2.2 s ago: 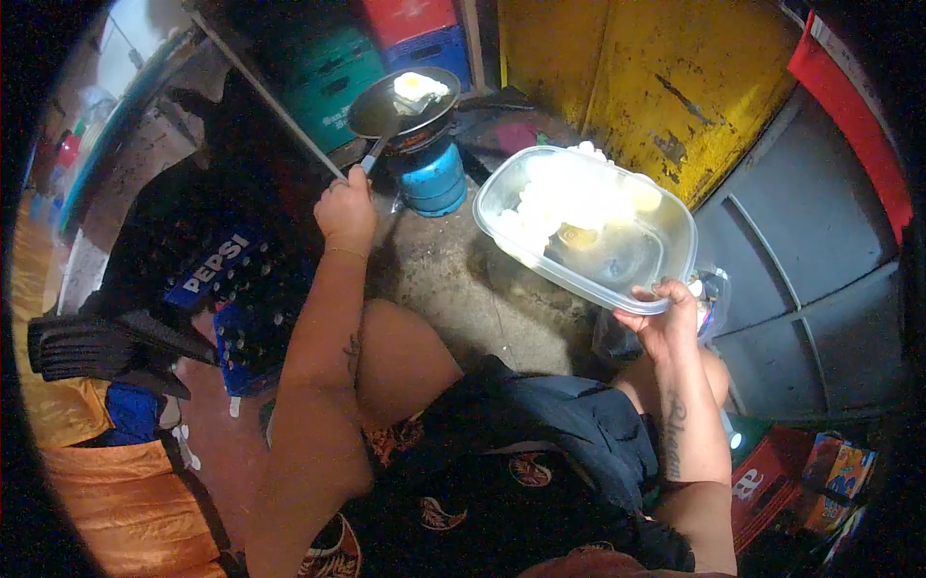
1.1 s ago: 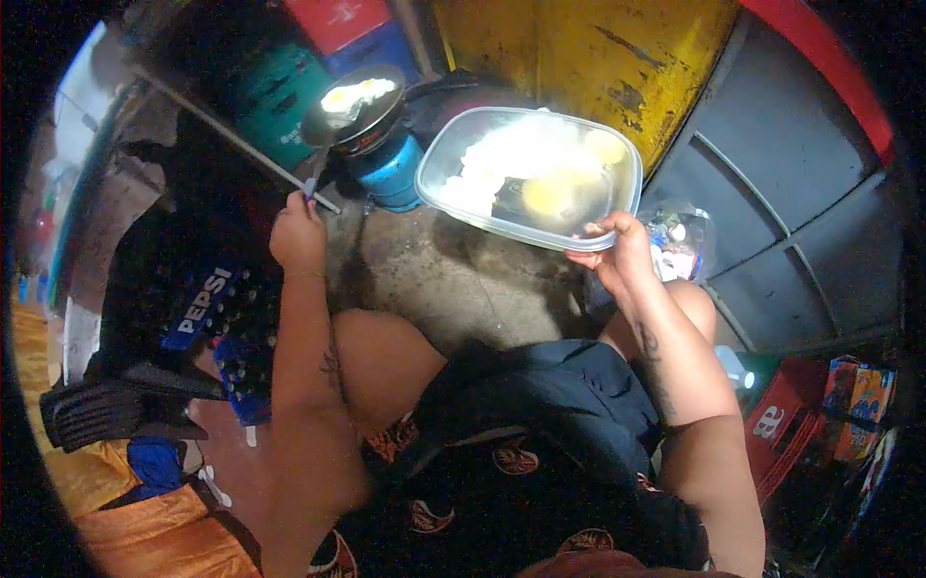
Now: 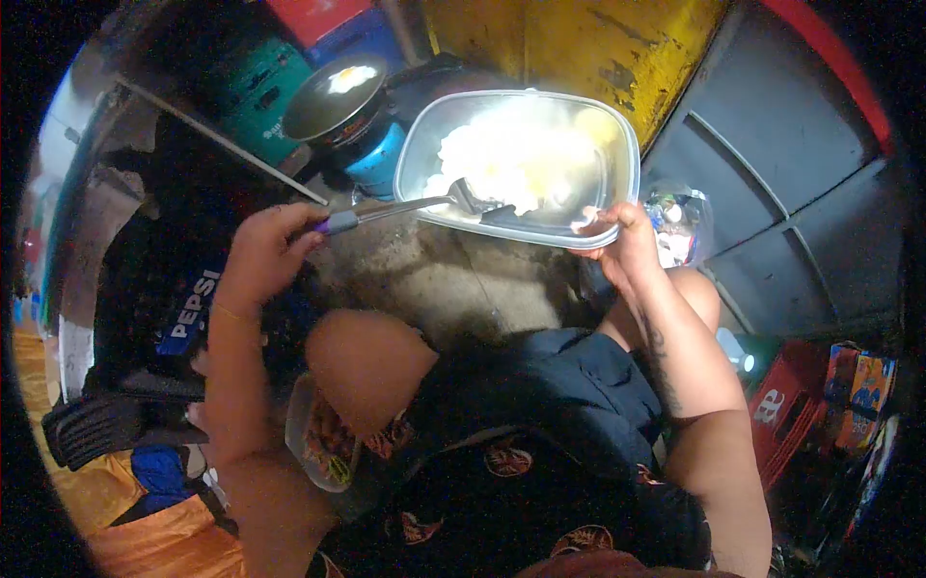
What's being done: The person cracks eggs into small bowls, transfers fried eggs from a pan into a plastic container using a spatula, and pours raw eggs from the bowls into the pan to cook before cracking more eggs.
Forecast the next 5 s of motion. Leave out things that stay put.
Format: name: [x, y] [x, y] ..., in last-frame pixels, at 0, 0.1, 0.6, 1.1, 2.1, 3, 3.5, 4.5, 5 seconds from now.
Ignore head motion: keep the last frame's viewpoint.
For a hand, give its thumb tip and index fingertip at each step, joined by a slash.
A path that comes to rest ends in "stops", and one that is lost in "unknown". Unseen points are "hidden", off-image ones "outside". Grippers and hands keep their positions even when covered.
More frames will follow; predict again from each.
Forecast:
metal spatula with purple handle: [394, 208] [388, 206] [426, 189] [429, 187] [357, 141] [317, 153] [278, 144] [332, 102] [334, 100]
clear plastic container: [517, 166] [518, 167] [533, 166] [540, 165] [542, 143] [532, 157] [524, 159] [538, 154] [539, 153]
large fried egg: [495, 181] [492, 190] [518, 200] [526, 201] [464, 154] [487, 196] [484, 197] [489, 190] [491, 188]
left hand: [317, 239]/[319, 214] [314, 226]/[315, 204] [349, 180]/[345, 167] [351, 172]/[341, 167] [247, 215]/[248, 181] [271, 232]/[261, 212] [264, 172]/[256, 174] [326, 123]/[317, 127] [328, 123]/[317, 127]
right hand: [607, 210]/[591, 204] [606, 211]/[592, 199] [612, 213]/[600, 188] [619, 213]/[613, 187] [643, 215]/[621, 179] [628, 216]/[619, 189] [623, 216]/[611, 192] [638, 215]/[622, 188] [636, 212]/[624, 183]

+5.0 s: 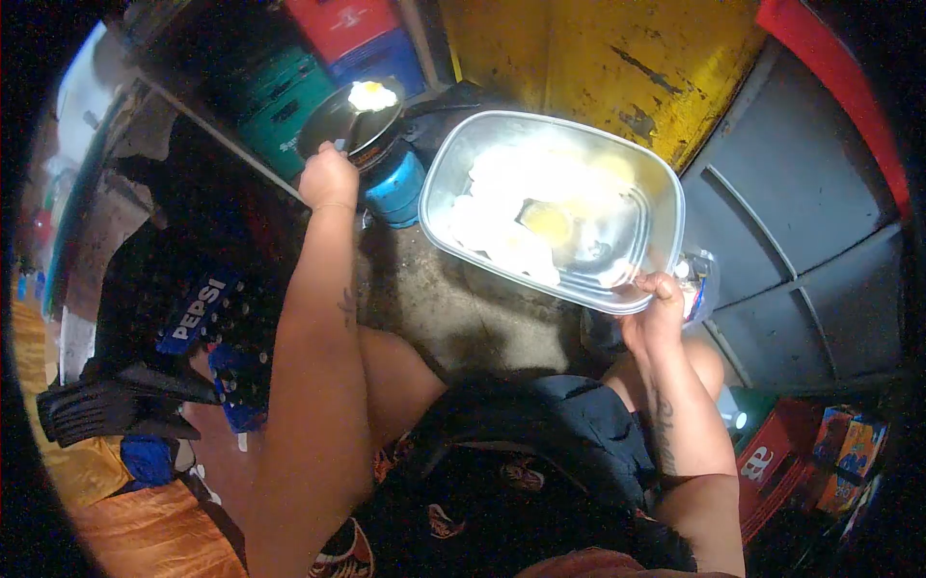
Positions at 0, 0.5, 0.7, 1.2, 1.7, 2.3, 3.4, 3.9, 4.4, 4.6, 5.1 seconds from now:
metal spatula with purple handle: [350, 130] [343, 134] [328, 137] [310, 160] [301, 168] [309, 165] [419, 238] [326, 203] [257, 177] [243, 201] [208, 243]
clear plastic container: [551, 211] [551, 212] [549, 213] [544, 217] [539, 220] [546, 218] [550, 228] [501, 233] [449, 238] [378, 253] [236, 324]
small fried egg: [372, 95] [370, 94] [356, 90] [345, 109] [339, 113] [356, 91] [497, 205] [435, 248] [416, 270] [364, 290] [239, 356]
left hand: [342, 154]/[331, 156] [332, 160]/[322, 164] [315, 165]/[306, 165] [286, 191]/[279, 193] [281, 200]/[274, 200] [280, 214]/[274, 207] [341, 298]/[351, 283] [301, 281]/[298, 266] [266, 226]/[254, 214] [259, 241]/[251, 236] [230, 281]/[219, 273]
right hand: [642, 281]/[634, 248] [641, 282]/[634, 252] [637, 279]/[630, 251] [626, 275]/[623, 248] [623, 276]/[609, 249] [628, 274]/[613, 262] [628, 282]/[612, 264] [617, 276]/[608, 280] [581, 262]/[572, 260] [507, 260]/[502, 246] [298, 296]/[300, 292]

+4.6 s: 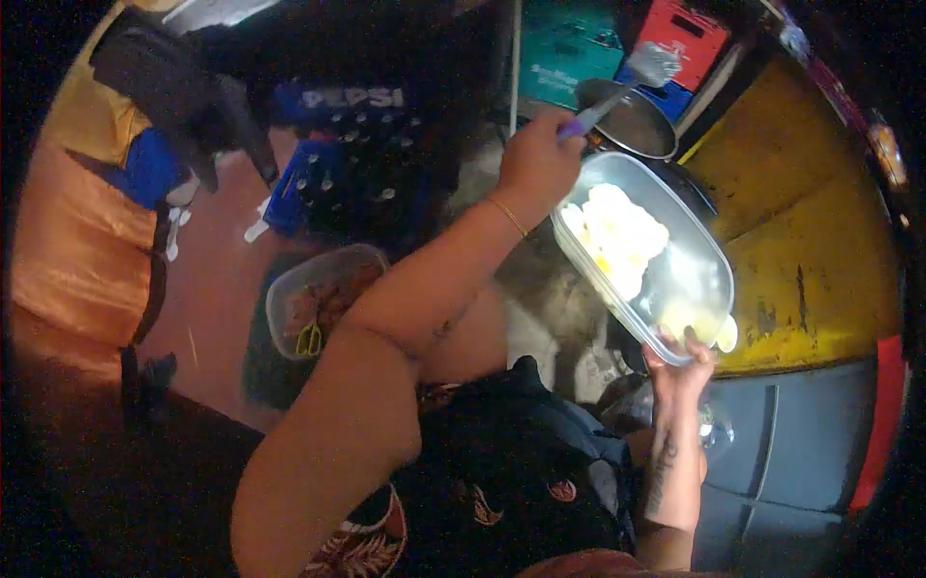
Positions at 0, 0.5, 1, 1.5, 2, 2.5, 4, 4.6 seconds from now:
metal spatula with purple handle: [605, 105] [548, 89] [520, 89] [568, 111] [649, 169] [753, 354] [738, 376] [733, 363]
clear plastic container: [644, 256] [410, 150] [361, 157] [387, 154] stops
small fried egg: [599, 262] [389, 178] [336, 179] [335, 180] [335, 180] hidden hidden hidden
small white bowl: hidden [677, 325] [677, 325] [677, 325] [677, 325] [677, 325] [690, 297] [644, 125]
left hand: [580, 142]/[569, 127] [524, 134]/[513, 113] [505, 130]/[494, 113] [548, 133]/[539, 122] [627, 187]/[621, 175] [703, 337]/[704, 310] [681, 319]/[706, 273] [641, 146]/[647, 100]
right hand: [694, 340]/[687, 326] [520, 199]/[503, 192] [434, 174]/[417, 185] [482, 191]/[480, 188] [656, 231]/[643, 229] [746, 351]/[749, 343] [728, 386]/[729, 376] [723, 378]/[724, 370]

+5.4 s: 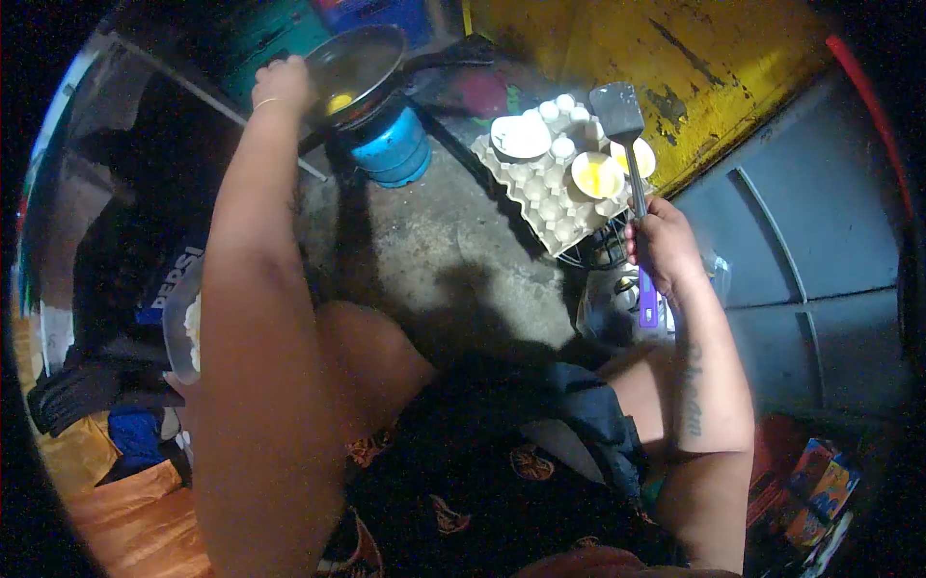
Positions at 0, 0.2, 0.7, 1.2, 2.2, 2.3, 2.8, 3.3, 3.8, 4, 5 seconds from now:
metal spatula with purple handle: [637, 195] [642, 195] [656, 206] [667, 206] [677, 212] [680, 213] [673, 205] [651, 196] [649, 192] [642, 192] [635, 183]
small white bowl: [336, 73] [339, 71] [347, 67] [552, 177] [540, 174] stops
small white bowl: [596, 175] [596, 175] [596, 175] [596, 175] [603, 176] [604, 178] [602, 175] [598, 157] [395, 32] [349, 41] hidden
left hand: [305, 82]/[291, 68] [299, 72]/[293, 62] [355, 80]/[321, 60] [556, 205]/[534, 150] [600, 216]/[604, 148] [602, 212]/[606, 149] [604, 199]/[601, 156] [596, 182]/[590, 128] [410, 55]/[380, 8] [357, 53]/[329, 37] [345, 8]/[345, 2]
right hand: [637, 221]/[628, 206] [640, 221]/[631, 208] [653, 228]/[644, 214] [662, 227]/[653, 213] [672, 234]/[665, 224] [675, 234]/[668, 226] [668, 221]/[665, 212] [650, 211]/[645, 202] [648, 215]/[643, 212] [643, 218]/[638, 209] [637, 208]/[628, 197]

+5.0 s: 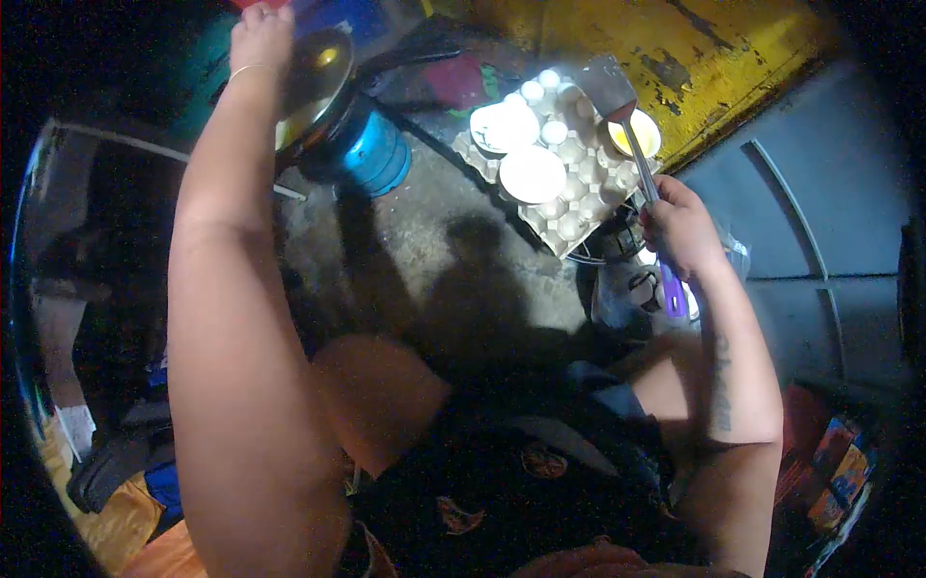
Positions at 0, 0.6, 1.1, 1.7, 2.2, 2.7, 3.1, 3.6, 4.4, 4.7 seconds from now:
metal spatula with purple handle: [645, 176] [671, 186] [705, 197] [719, 197] [736, 213] [739, 197] [707, 196] [668, 182] [661, 172] [680, 183]
small white bowl: hidden [506, 100] [609, 164] [597, 164] stops
small white bowl: [634, 134] [634, 134] [634, 134] [635, 134] [640, 135] [646, 111] [373, 41] [248, 92] hidden hidden
left hand: [273, 25]/[273, 18] [524, 138]/[470, 77] [611, 194]/[601, 149] [633, 159]/[609, 117] [645, 163]/[639, 108] [653, 152]/[631, 88] [386, 80]/[342, 37] [251, 113]/[235, 100] [223, 70]/[220, 66] [198, 68]/[193, 59]
right hand: [651, 207]/[639, 193] [670, 208]/[659, 198] [699, 214]/[691, 209] [714, 213]/[706, 201] [735, 219]/[725, 204] [737, 208]/[729, 194] [709, 209]/[696, 194] [675, 205]/[661, 188] [669, 195]/[653, 180] [685, 206]/[668, 188]

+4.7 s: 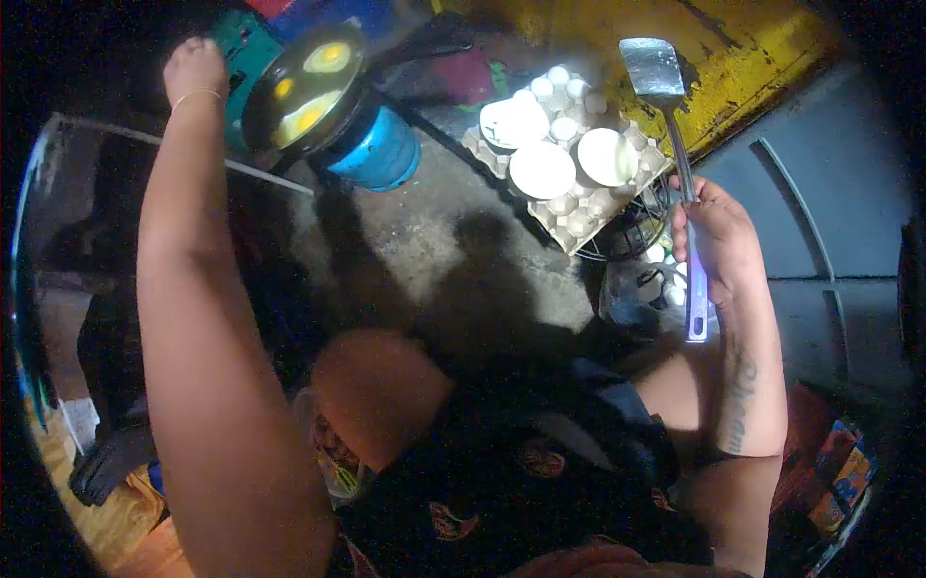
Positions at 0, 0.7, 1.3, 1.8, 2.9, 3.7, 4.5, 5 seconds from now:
metal spatula with purple handle: [684, 181] [732, 196] [757, 212] [759, 214] [481, 161] [455, 113] [478, 120] [478, 123]
small white bowl: hidden [590, 65] [652, 127] [653, 133] [641, 128] stops
left hand: [210, 61]/[205, 52] [600, 98]/[560, 45] [653, 157]/[633, 108] [652, 164]/[640, 105] [493, 251]/[470, 211] [465, 209]/[435, 166] [476, 213]/[451, 172] [476, 216]/[450, 170]
right hand: [690, 203]/[673, 185] [729, 218]/[718, 194] [756, 219]/[743, 200] [757, 222]/[749, 204] [575, 151]/[579, 129] [557, 126]/[561, 109] [588, 87]/[591, 81] [586, 84]/[585, 71]

